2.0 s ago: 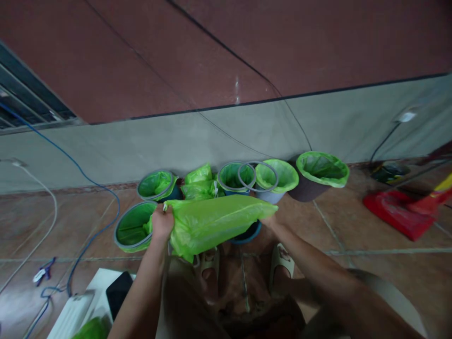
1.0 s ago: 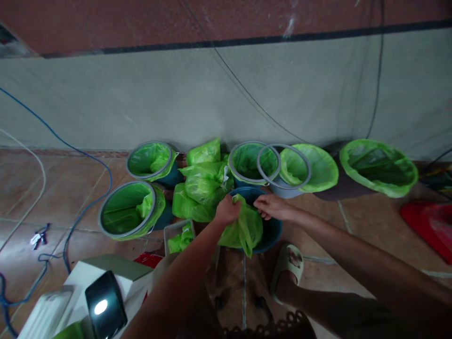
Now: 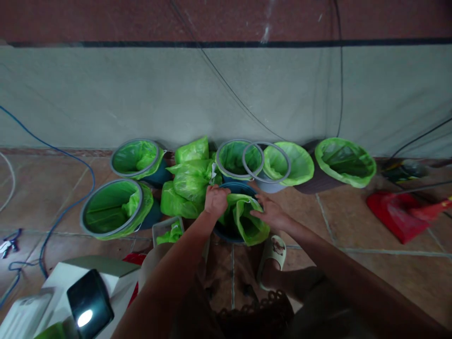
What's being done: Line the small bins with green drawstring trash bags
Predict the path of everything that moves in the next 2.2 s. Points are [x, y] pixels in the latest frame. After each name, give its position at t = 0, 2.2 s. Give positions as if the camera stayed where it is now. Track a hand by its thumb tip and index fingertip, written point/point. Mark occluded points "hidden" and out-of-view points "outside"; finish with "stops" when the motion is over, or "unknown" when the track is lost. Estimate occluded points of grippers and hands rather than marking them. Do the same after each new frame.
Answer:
green drawstring trash bag: [246, 218] [236, 216]
right hand: [252, 212]/[253, 198] [254, 195]/[254, 196]

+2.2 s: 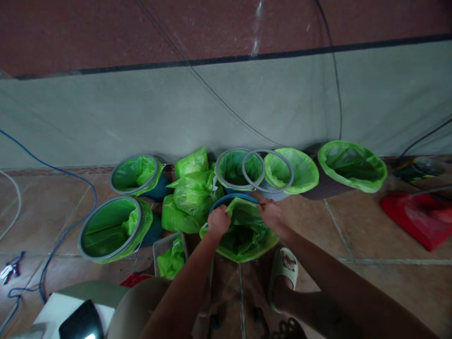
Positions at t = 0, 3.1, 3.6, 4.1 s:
left hand: [225, 214]/[226, 214] [227, 260]/[221, 255] [221, 262]/[218, 257] [219, 245]/[221, 246]

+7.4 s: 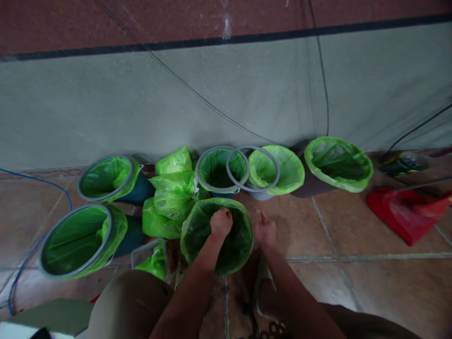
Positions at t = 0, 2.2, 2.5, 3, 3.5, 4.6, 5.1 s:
green drawstring trash bag: [216, 236] [225, 239] [225, 239] [229, 241] stops
left hand: [228, 212]/[230, 215] [233, 221]/[232, 223] [226, 199]/[228, 197] [222, 207]/[223, 203] [215, 201]/[213, 194] [213, 211]/[203, 197] [217, 198]/[217, 202]
right hand: [257, 211]/[251, 210] [249, 205]/[248, 201] [241, 200]/[236, 198] [241, 210]/[240, 207] [254, 227]/[267, 218] [255, 219]/[254, 221] unknown

